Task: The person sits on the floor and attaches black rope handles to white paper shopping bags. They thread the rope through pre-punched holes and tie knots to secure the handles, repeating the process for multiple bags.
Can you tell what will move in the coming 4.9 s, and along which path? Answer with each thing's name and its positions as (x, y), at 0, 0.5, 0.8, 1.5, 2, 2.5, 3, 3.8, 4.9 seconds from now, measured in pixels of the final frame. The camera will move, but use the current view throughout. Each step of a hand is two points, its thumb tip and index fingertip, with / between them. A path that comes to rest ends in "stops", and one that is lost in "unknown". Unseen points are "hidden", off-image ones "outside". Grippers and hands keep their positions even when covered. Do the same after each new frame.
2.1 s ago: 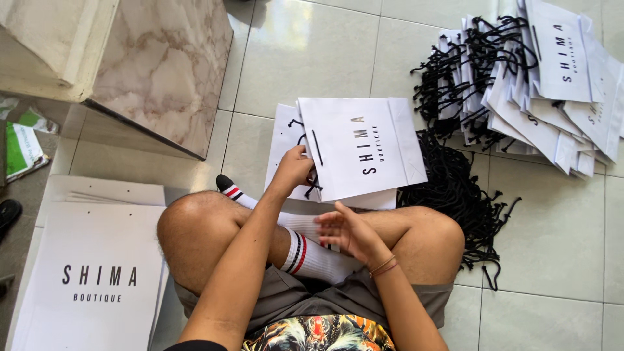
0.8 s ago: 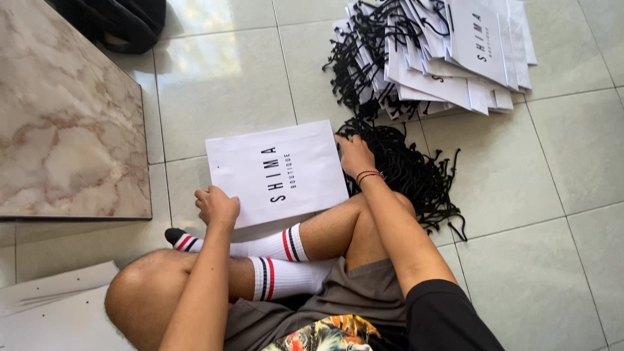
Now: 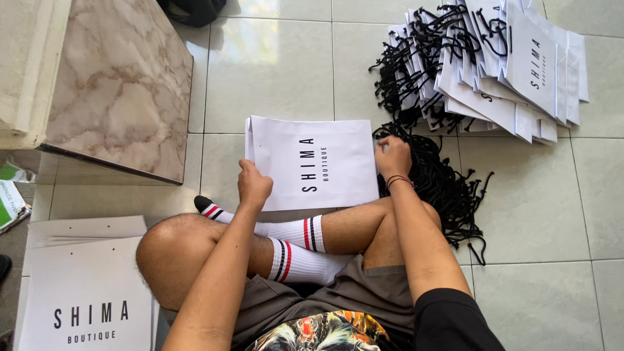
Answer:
white SHIMA paper bag: (312, 164) (339, 169) (335, 166) (335, 166) (340, 165) stops
black rope handle: (384, 145) (369, 166) (354, 174) (354, 176) (298, 204) (302, 206) (305, 207) (307, 146) (307, 151)
left hand: (258, 181)/(251, 168) (288, 189)/(282, 180) (292, 161)/(296, 169) (299, 177)/(294, 167) (283, 171)/(283, 158) (283, 151)/(288, 155) (285, 161)/(287, 161) (278, 146)/(283, 148) (298, 164)/(297, 168)
right hand: (379, 151)/(380, 150) (322, 161)/(318, 156) (303, 174)/(302, 168) (301, 176)/(299, 173) (293, 157)/(294, 159) (286, 166)/(287, 160) (295, 169)/(288, 159) (290, 169)/(290, 149) (298, 166)/(300, 164)

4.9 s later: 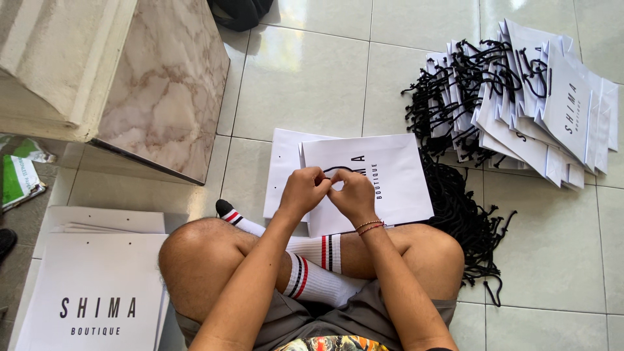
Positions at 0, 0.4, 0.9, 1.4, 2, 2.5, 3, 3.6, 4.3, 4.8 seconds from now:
black rope handle: (337, 169) (339, 169) (338, 170) (332, 172) (356, 166) (335, 171) (332, 174) (332, 171) (334, 175) (336, 175)
left hand: (327, 181)/(325, 185) (322, 176)/(325, 178) (330, 180)/(331, 178) (334, 182)/(332, 179) (312, 186)/(305, 161) (326, 168)/(329, 175) (333, 191)/(332, 184) (307, 197)/(306, 192) (313, 198)/(316, 194) (317, 197)/(316, 200)
right hand: (326, 182)/(329, 181) (331, 180)/(327, 175) (336, 175)/(334, 176) (338, 176)/(336, 176) (368, 168)/(369, 162) (336, 193)/(340, 186) (332, 199)/(335, 183) (320, 196)/(321, 196) (324, 201)/(319, 198) (325, 201)/(321, 196)

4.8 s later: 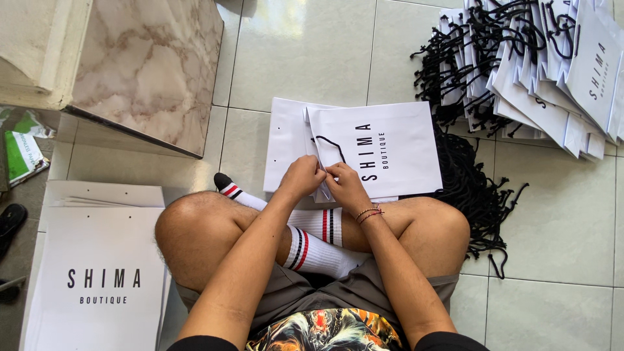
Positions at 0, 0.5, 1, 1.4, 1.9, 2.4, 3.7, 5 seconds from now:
black rope handle: (337, 147) (339, 145) (329, 158) (333, 159) (323, 153) (334, 150) (306, 139) (276, 132)
left hand: (318, 170)/(317, 173) (316, 167)/(315, 168) (328, 151)/(336, 155) (330, 159)/(333, 149) (333, 165)/(331, 168) (336, 160)/(340, 154) (311, 167)/(311, 159) (313, 166)/(302, 155)
right hand: (327, 174)/(322, 169) (328, 171)/(325, 157) (336, 166)/(337, 141) (342, 167)/(336, 163) (333, 167)/(337, 167) (345, 152)/(340, 149) (440, 152)/(440, 148) (364, 153)/(358, 148)

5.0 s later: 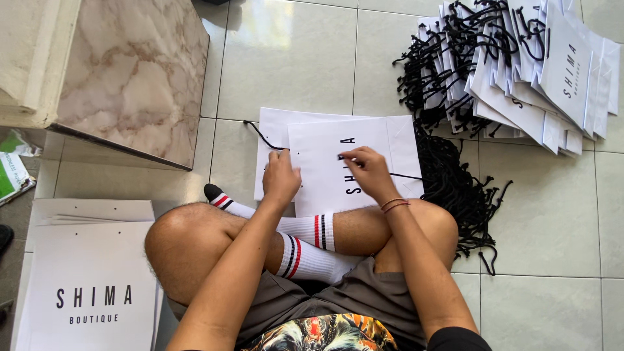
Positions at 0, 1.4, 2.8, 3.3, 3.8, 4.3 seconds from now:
black rope handle: (392, 174) (324, 195) (356, 176) (319, 143) (318, 146) (321, 148)
left hand: (300, 173)/(288, 163) (304, 162)/(302, 152) (301, 160)/(299, 157) (295, 140)/(303, 146) (307, 148)/(310, 140) (320, 160)/(317, 162)
right hand: (349, 159)/(343, 154) (311, 149)/(313, 152) (316, 161)/(310, 150) (312, 161)/(309, 142) (323, 158)/(316, 152) (319, 164)/(318, 158)

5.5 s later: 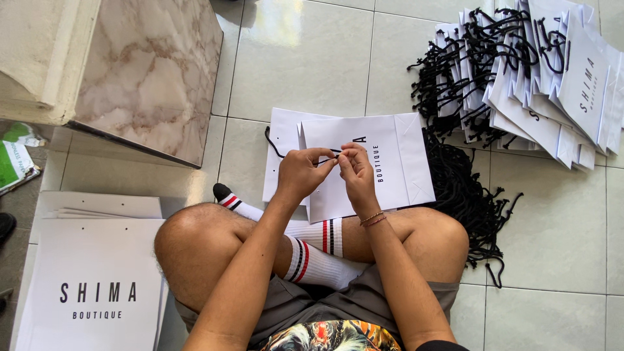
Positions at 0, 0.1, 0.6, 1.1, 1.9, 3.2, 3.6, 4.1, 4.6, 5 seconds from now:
black rope handle: (333, 153) (329, 154) (379, 149) (339, 162) (340, 159) (341, 160) (340, 162) (343, 159) (317, 174) (335, 172)
left hand: (331, 161)/(332, 156) (330, 159)/(332, 155) (308, 162)/(296, 140) (333, 152)/(335, 163) (329, 181)/(328, 174) (316, 183)/(314, 180) (315, 184)/(316, 180) (315, 183)/(313, 183) (315, 145)/(317, 150) (333, 176)/(338, 172)
right hand: (341, 156)/(339, 157) (340, 151)/(336, 150) (432, 147)/(432, 142) (337, 181)/(340, 172) (334, 184)/(334, 179) (320, 180)/(323, 182) (324, 186)/(319, 182) (327, 183)/(322, 175) (319, 194)/(319, 174) (338, 178)/(339, 167)

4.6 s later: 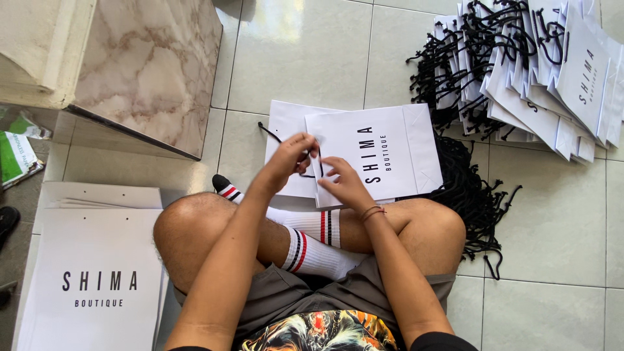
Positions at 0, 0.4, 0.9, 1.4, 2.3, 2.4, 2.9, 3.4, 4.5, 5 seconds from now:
white SHIMA paper bag: (373, 155) (375, 155) (375, 155) (375, 155) (374, 156) (373, 155) (367, 159) (372, 153) (515, 77) (594, 83)
black rope handle: (276, 137) (276, 137) (276, 137) (276, 137) (276, 137) (276, 137) (279, 141) (292, 139) (388, 63) hidden
black rope handle: (314, 164) (333, 163) (332, 161) (333, 160) (319, 163) (315, 175) (311, 190) (324, 189) (408, 133) hidden
left hand: (312, 136)/(314, 141) (330, 167)/(336, 163) (336, 166)/(333, 169) (329, 166)/(333, 164) (323, 163)/(320, 160) (309, 169)/(299, 158) (307, 145)/(306, 147) (331, 166)/(326, 168) (271, 121)/(268, 128) (283, 163)/(268, 152)
right hand: (318, 186)/(317, 166) (336, 170)/(336, 158) (333, 173)/(333, 163) (338, 165)/(334, 161) (306, 188)/(326, 168) (326, 183)/(327, 166) (336, 188)/(325, 176) (331, 180)/(331, 178) (481, 145)/(525, 129) (406, 170)/(404, 160)

